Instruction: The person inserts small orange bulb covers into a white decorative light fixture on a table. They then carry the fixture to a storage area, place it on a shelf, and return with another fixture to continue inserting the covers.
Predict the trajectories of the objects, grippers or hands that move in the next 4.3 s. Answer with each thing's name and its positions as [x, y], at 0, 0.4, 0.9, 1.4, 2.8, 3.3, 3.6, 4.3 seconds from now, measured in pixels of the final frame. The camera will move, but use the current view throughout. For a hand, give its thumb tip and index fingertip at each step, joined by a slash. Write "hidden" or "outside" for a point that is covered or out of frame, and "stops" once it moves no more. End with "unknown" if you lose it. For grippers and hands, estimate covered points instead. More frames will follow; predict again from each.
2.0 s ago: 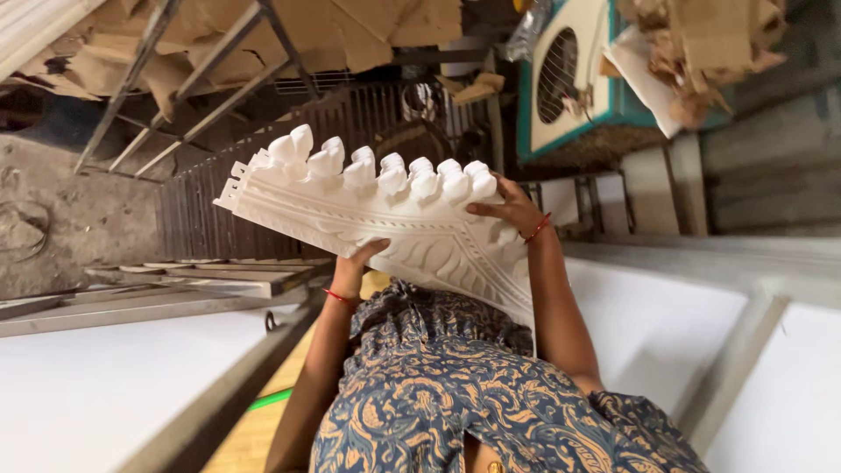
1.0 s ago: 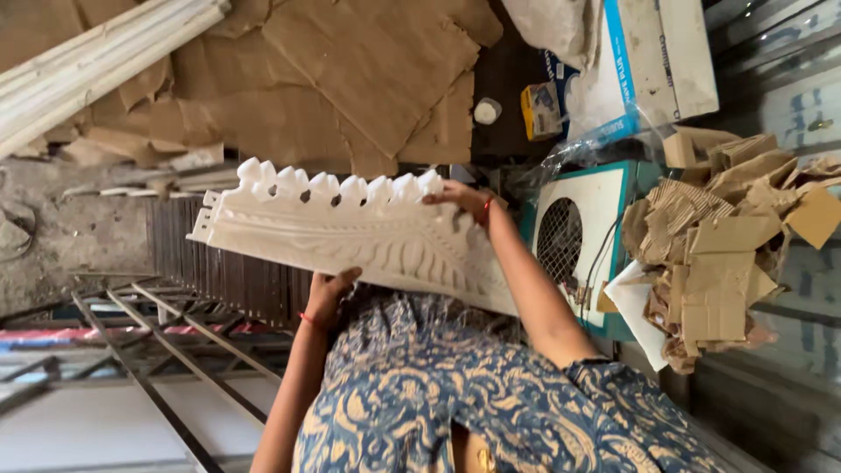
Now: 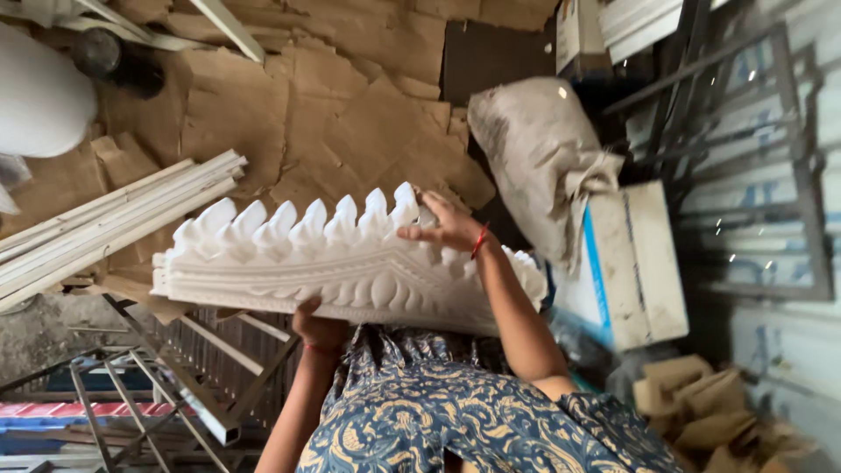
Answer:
stack of plain white decorative panels: [368, 267] [375, 231] [349, 182] [269, 59] outside outside outside outside
left hand: [314, 302]/[328, 265] [322, 275]/[326, 230] [291, 222]/[293, 185] [212, 91]/[212, 66] outside outside outside outside
right hand: [406, 238]/[411, 191] [472, 173]/[461, 146] [541, 156]/[510, 160] [459, 26]/[451, 27] outside outside outside outside

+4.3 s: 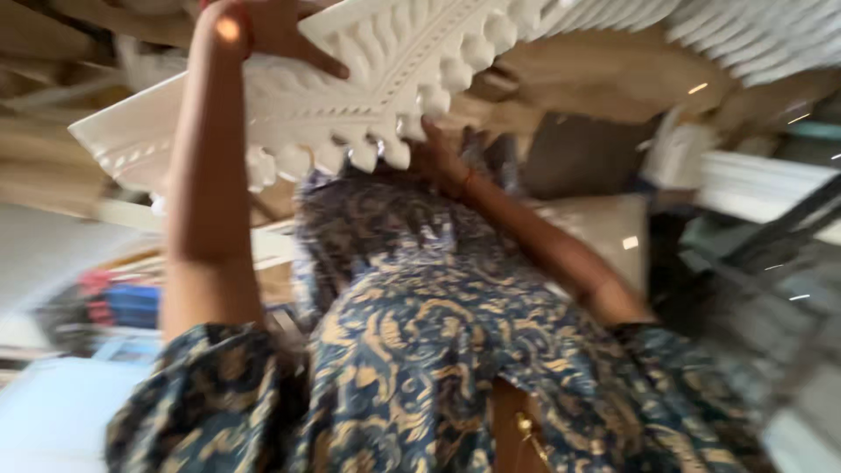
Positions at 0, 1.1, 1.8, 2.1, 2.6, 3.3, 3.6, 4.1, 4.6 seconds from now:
stack of plain white decorative panels: [361, 85] outside outside stops
left hand: [336, 79]/[324, 34] outside outside outside outside [271, 58]/[281, 40] [312, 46]/[326, 34] [388, 83]/[396, 73] [488, 103]/[495, 90]
right hand: [429, 110]/[386, 123] outside [512, 167]/[518, 177] [432, 198]/[439, 202] [432, 169]/[444, 169] [420, 189]/[430, 185] [406, 222]/[413, 225] [448, 226]/[452, 225] [486, 252]/[485, 251]

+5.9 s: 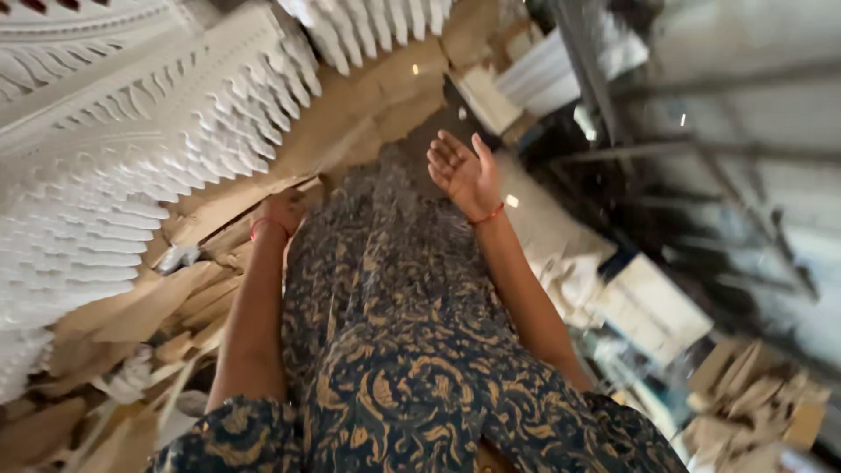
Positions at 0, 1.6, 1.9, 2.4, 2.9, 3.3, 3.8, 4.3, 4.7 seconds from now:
stack of white panels with orange bulb covers: hidden outside outside outside [354, 250] [394, 369] [442, 472] outside outside
left hand: [314, 188]/[312, 172] [509, 358]/[504, 367] [422, 258]/[408, 255] [390, 216]/[366, 221] [467, 321]/[463, 313] [504, 382]/[496, 373] [554, 446]/[553, 436] outside outside
right hand: [477, 121]/[435, 119] outside outside outside [366, 182]/[373, 194] [370, 322]/[384, 321] [400, 421]/[409, 414] outside outside

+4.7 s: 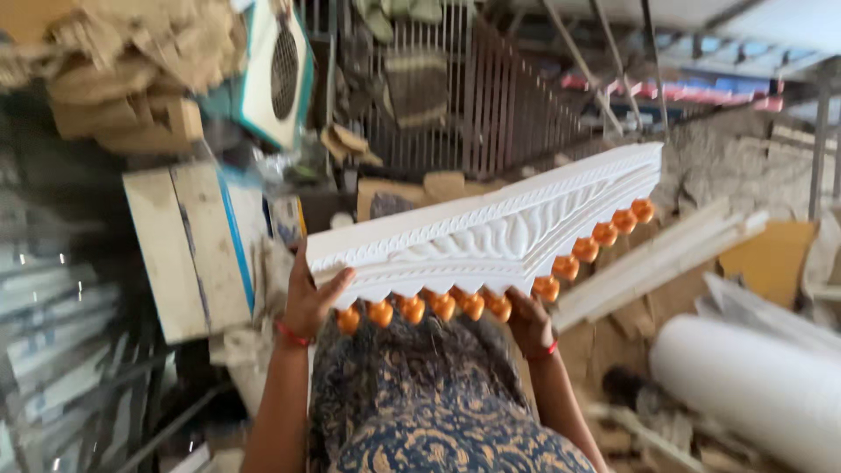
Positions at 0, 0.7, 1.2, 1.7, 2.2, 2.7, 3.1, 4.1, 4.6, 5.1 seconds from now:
stack of white panels with orange bulb covers: [506, 243] [446, 83] outside outside outside outside outside outside outside outside
left hand: [352, 274]/[336, 241] [286, 120]/[275, 105] [287, 23]/[281, 19] outside outside outside outside outside outside outside
right hand: [523, 291]/[507, 277] [488, 139]/[462, 141] [481, 25]/[452, 47] outside outside outside outside outside outside outside

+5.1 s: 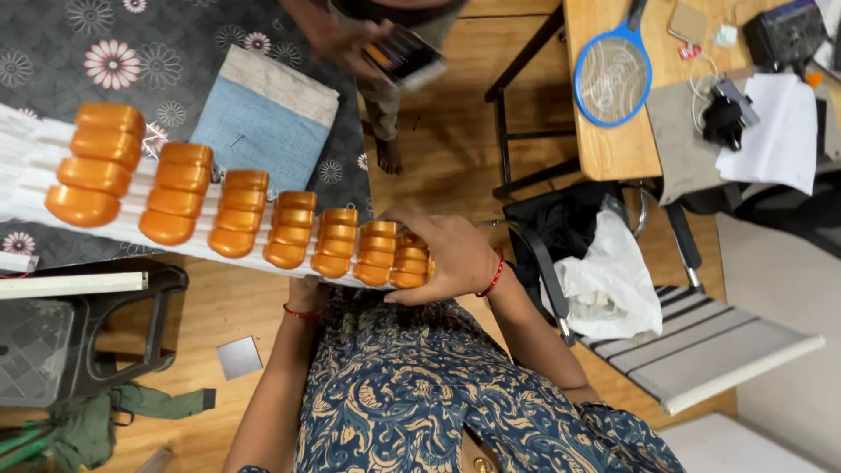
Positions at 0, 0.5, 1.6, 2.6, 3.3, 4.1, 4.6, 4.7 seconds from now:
stack of white panels with orange bulb covers: [263, 226] [253, 201] [183, 162] [324, 148] [360, 57] outside outside outside
left hand: [316, 263]/[317, 233] [280, 242]/[290, 204] [227, 206]/[248, 188] [315, 206]/[339, 199] [393, 122]/[388, 104] outside outside outside
right hand: [393, 298]/[386, 219] [378, 242]/[367, 171] [292, 236]/[294, 168] [437, 222]/[436, 175] [522, 145]/[504, 91] outside outside outside

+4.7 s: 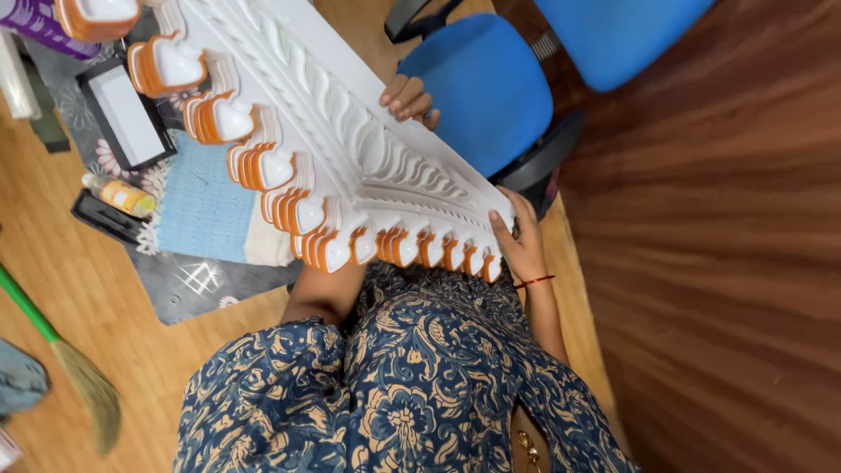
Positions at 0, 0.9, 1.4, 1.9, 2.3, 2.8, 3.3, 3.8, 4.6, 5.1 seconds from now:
stack of white panels with orange bulb covers: [348, 151] [242, 31] outside [245, 2] [247, 6] [242, 9] outside outside [243, 10] outside
left hand: [369, 105]/[388, 97] outside outside/[193, 9] outside outside/[196, 44] [212, 78]/[202, 110] [222, 88]/[209, 115] [245, 110]/[234, 116] outside/[213, 39] [247, 28]/[192, 48]
right hand: [491, 214]/[500, 190] [502, 151]/[493, 133] [507, 99]/[508, 96] [508, 141]/[512, 144] [518, 107]/[521, 111] [440, 79]/[442, 85] outside outside outside outside

